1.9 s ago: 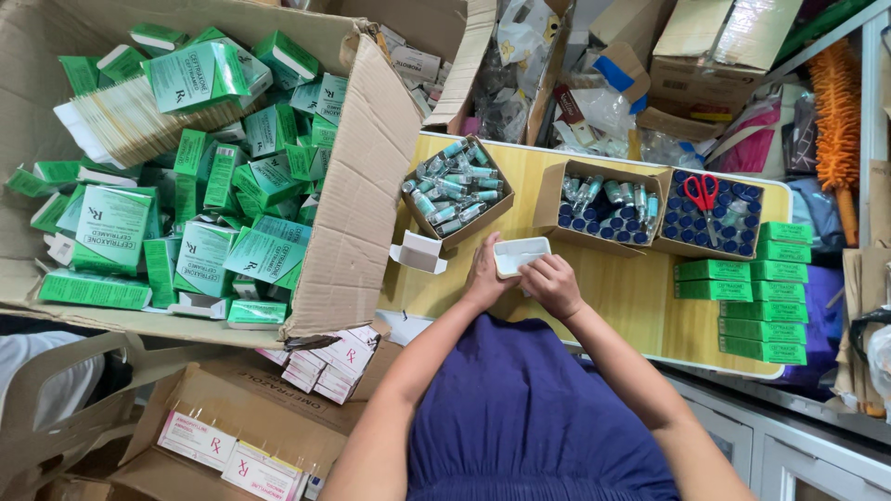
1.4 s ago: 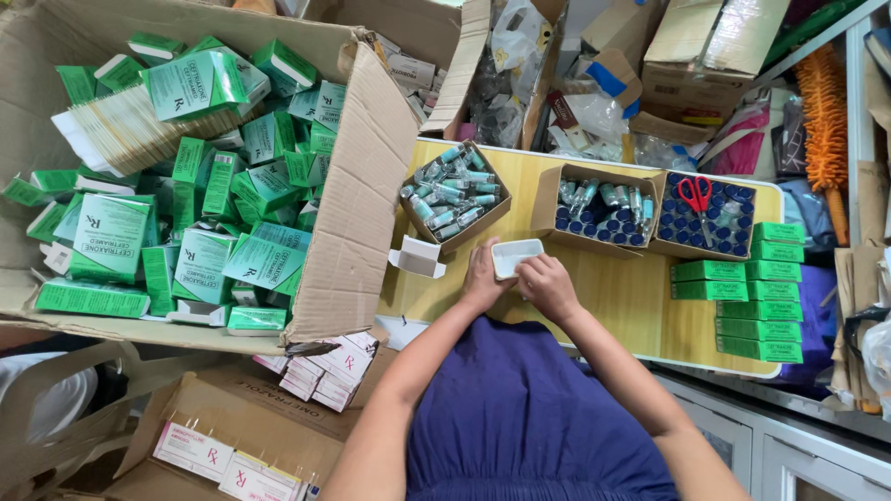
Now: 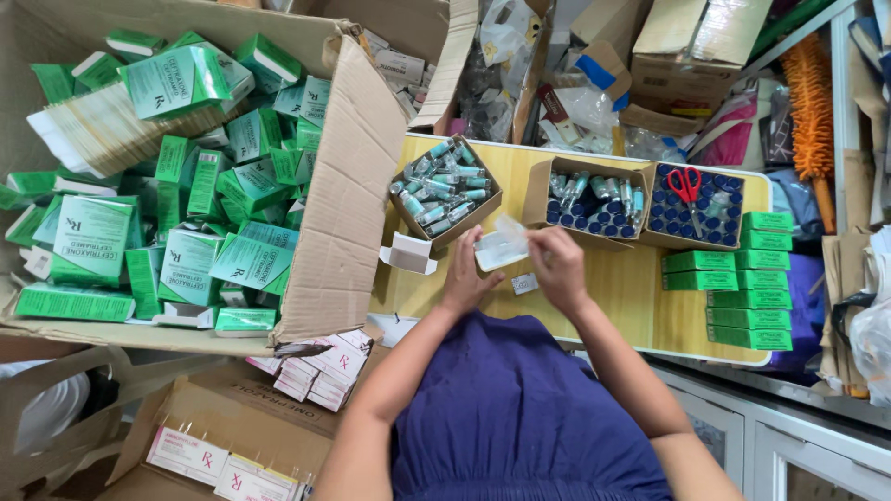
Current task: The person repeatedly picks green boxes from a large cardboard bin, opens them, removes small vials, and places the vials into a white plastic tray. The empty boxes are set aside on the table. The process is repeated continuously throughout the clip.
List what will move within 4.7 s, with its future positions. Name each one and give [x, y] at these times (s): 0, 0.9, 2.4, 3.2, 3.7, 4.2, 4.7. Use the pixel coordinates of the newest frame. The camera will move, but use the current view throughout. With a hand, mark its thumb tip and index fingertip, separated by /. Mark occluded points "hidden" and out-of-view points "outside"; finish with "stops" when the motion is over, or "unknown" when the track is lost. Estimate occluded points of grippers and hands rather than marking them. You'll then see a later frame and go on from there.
white plastic tray: [504, 242] [477, 261] [497, 267] [473, 260] [497, 265] [495, 269] [472, 242]
stack of white plastic trays: [500, 255] [514, 242] stops
clear glass ampoule with teal label: hidden [573, 199] [504, 277] [483, 268] [504, 281] [501, 281] [482, 250]
blue-capped glass vial: hidden hidden hidden [590, 210] [502, 269] [485, 272] [461, 250]
left hand: [508, 278]/[476, 226] [456, 251]/[475, 233] [475, 235]/[508, 236] [451, 230]/[490, 230] [475, 234]/[508, 237] [479, 232]/[507, 237] [452, 210]/[491, 216]
right hand: [531, 242]/[528, 235] [570, 195]/[573, 192] [523, 250]/[528, 220] [584, 214]/[588, 206] [516, 267]/[510, 252] [499, 266]/[492, 246] [536, 286]/[532, 270]

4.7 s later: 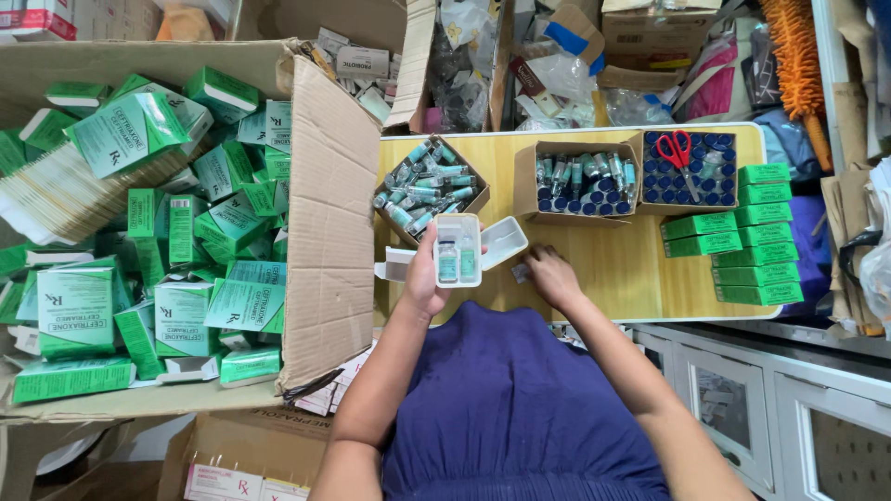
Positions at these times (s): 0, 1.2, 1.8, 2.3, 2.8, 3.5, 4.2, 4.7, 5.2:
white plastic tray: [457, 250] [485, 279] [451, 263] [444, 259] [456, 262] hidden hidden hidden hidden
green medicine box: [397, 266] [397, 266] [395, 266] [417, 287] [438, 278] [472, 268] [503, 258] [551, 251] [643, 258]
small folded paper leaflet: [522, 271] [481, 282] [449, 263] [443, 259] [456, 262] hidden hidden hidden hidden
left hand: [430, 221]/[471, 220] [449, 258]/[465, 242] [427, 276]/[384, 263] [441, 296]/[394, 266] [452, 292]/[418, 250] [478, 286]/[458, 236] [514, 280]/[491, 228] [556, 274]/[540, 213] [638, 279]/[637, 213]
right hand: [530, 275]/[524, 260] [485, 284]/[481, 247] [452, 266]/[451, 241] [443, 263]/[458, 241] [454, 272]/[461, 254] [489, 261]/[479, 252] [521, 254]/[546, 215] [564, 235]/[574, 228] [637, 277]/[645, 247]

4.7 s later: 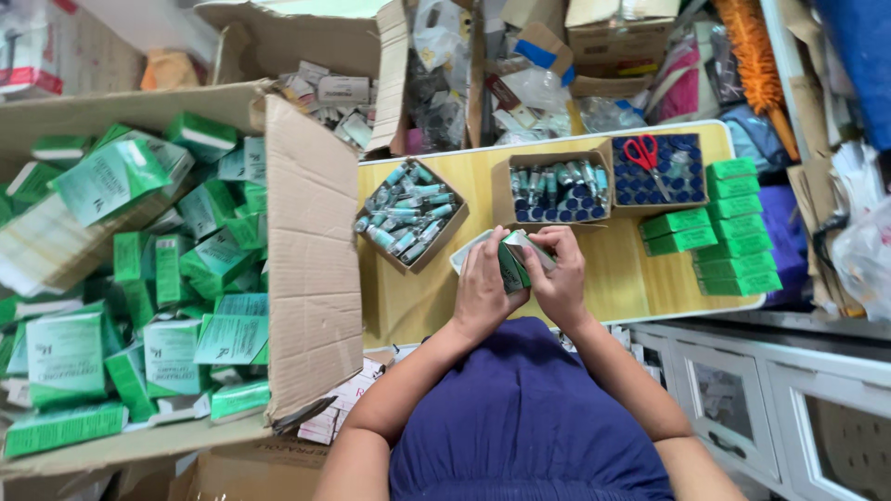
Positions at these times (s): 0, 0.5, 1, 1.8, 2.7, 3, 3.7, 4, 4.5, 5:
green medicine box: [517, 263] [611, 260] [676, 268] [711, 252] [695, 255] [695, 255] hidden hidden hidden hidden
green medicine box: hidden hidden hidden hidden hidden hidden hidden hidden [121, 330] [74, 311]
left hand: [526, 285]/[499, 227] [609, 281]/[596, 218] [642, 311]/[642, 265] [643, 297]/[636, 266] [584, 291]/[575, 256] [359, 363]/[326, 334] [121, 394]/[83, 387] [140, 378]/[104, 375] [155, 368]/[107, 365] [115, 353]/[58, 314]
right hand: [527, 247]/[535, 239] [607, 279]/[609, 249] [679, 285]/[685, 262] [689, 263]/[715, 250] [593, 282]/[594, 264] [414, 325]/[398, 312] [177, 346]/[141, 336] [217, 335]/[178, 335] [143, 343]/[94, 324] [59, 278]/[66, 268]

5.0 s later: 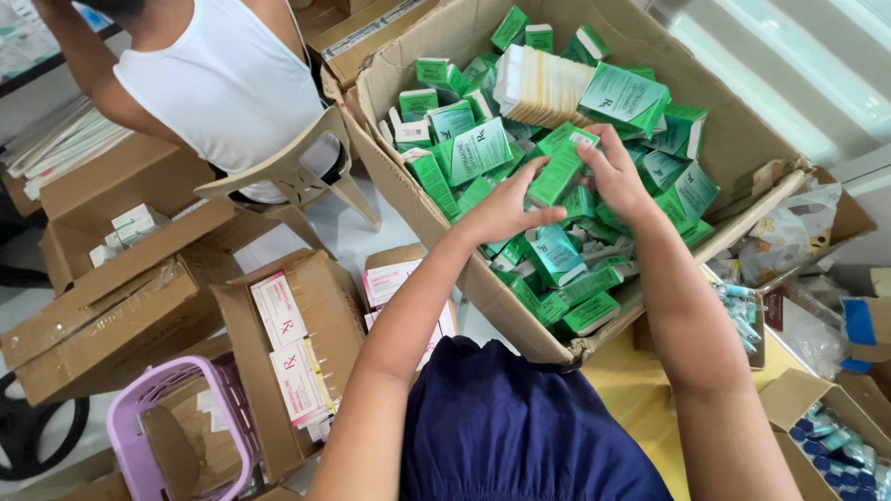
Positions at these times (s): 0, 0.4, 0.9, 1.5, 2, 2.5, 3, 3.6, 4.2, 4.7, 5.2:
white plastic tray: [727, 435] [727, 435] [727, 435] [727, 435] [727, 435] [727, 435] [727, 435] [727, 435] [688, 408] [691, 423] [674, 436]
stack of white plastic trays: [704, 420] [704, 420] [704, 420] [704, 420] [704, 420] [704, 420] [704, 420] [704, 420] [679, 406] [676, 416] [656, 427]
green medicine box: [560, 166] [581, 200] [548, 168] [529, 161] [531, 161] [554, 180] [562, 201] [526, 188] [651, 427] [607, 389] [608, 382]
left hand: [564, 219]/[549, 155] [568, 234]/[573, 157] [534, 203]/[527, 142] [531, 193]/[501, 134] [544, 192]/[516, 129] [548, 216]/[549, 148] [549, 232]/[572, 167] [556, 223]/[525, 154] [609, 436]/[662, 399] [629, 434]/[649, 394] [673, 471]/[690, 408]
right hand: [582, 144]/[579, 139] [561, 225]/[555, 160] [581, 171]/[586, 163] [575, 189]/[556, 172] [555, 186]/[550, 168] [565, 175]/[572, 148] [578, 180]/[586, 174] [682, 244]/[698, 236] [690, 441]/[693, 427] [683, 442]/[684, 442] [687, 462]/[693, 461]

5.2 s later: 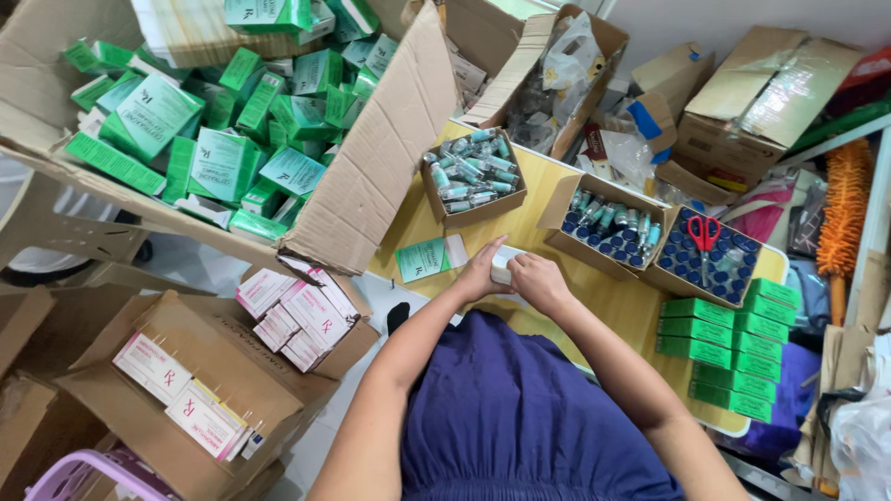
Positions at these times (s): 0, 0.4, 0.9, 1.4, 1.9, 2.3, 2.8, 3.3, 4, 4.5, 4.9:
white plastic tray: [508, 264] [521, 260] [508, 237] [405, 225] [378, 220] [403, 212] [429, 215] [455, 216] [515, 226] stops
stack of white plastic trays: [507, 267] [519, 270] [508, 257] [514, 241] stops
clear glass ampoule with teal label: hidden hidden hidden hidden [481, 155] [488, 164] [447, 221] [464, 235] [514, 244] [513, 246] [516, 255]
blue-capped glass vial: hidden hidden hidden hidden hidden hidden hidden hidden [583, 226] [541, 229] [503, 241]
left hand: [515, 292]/[504, 233] [520, 286]/[502, 228] [510, 275]/[490, 218] [386, 222]/[416, 208] [362, 216]/[396, 200] [388, 207]/[421, 200] [418, 206]/[440, 196] [442, 203]/[468, 198] [499, 209]/[525, 214] [494, 213]/[515, 210] [496, 217]/[517, 211]
right hand: [514, 277]/[518, 274] [561, 241]/[563, 240] [528, 241]/[530, 238] [477, 162]/[478, 152] [477, 150]/[480, 150] [489, 167]/[490, 162] [461, 202]/[459, 198] [481, 213]/[483, 189] [574, 228]/[581, 224] [561, 223]/[558, 212] [513, 231]/[516, 221]

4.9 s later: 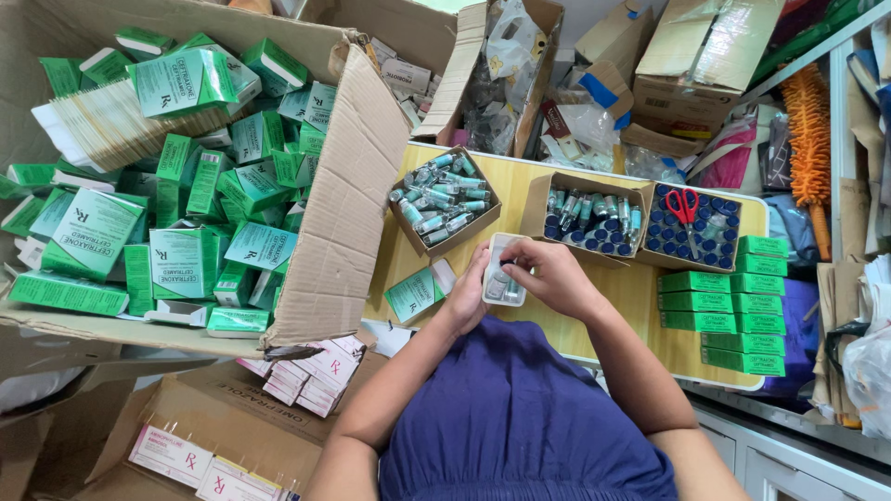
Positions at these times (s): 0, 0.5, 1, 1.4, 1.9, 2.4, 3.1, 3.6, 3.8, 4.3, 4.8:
white plastic tray: [507, 270] [513, 280] [502, 266] [496, 273] [400, 279] [194, 328] [123, 252] [132, 252] stops
clear glass ampoule with teal label: [514, 285] [519, 295] [512, 272] [507, 280] [414, 282] [214, 319] [134, 245] stops
blue-capped glass vial: [498, 283] [504, 291] [493, 272] [487, 285] [398, 294] [202, 346] [123, 269] stops
left hand: [483, 252]/[503, 239] [491, 255]/[515, 252] [508, 282]/[498, 239] [487, 265]/[494, 245] [377, 270]/[394, 246] [148, 346]/[185, 289] [80, 263]/[122, 222] [86, 258]/[145, 222] [89, 258]/[146, 222] [89, 257]/[146, 223] [82, 258]/[143, 223]
right hand: [506, 271]/[506, 258] [505, 276]/[511, 267] [628, 233]/[632, 228] [573, 231]/[573, 218] [466, 265]/[463, 259] [314, 179]/[303, 168] [346, 189]/[353, 189] [335, 195]/[339, 199] [348, 200]/[354, 200] [368, 208]/[374, 206] [379, 160]/[388, 159]

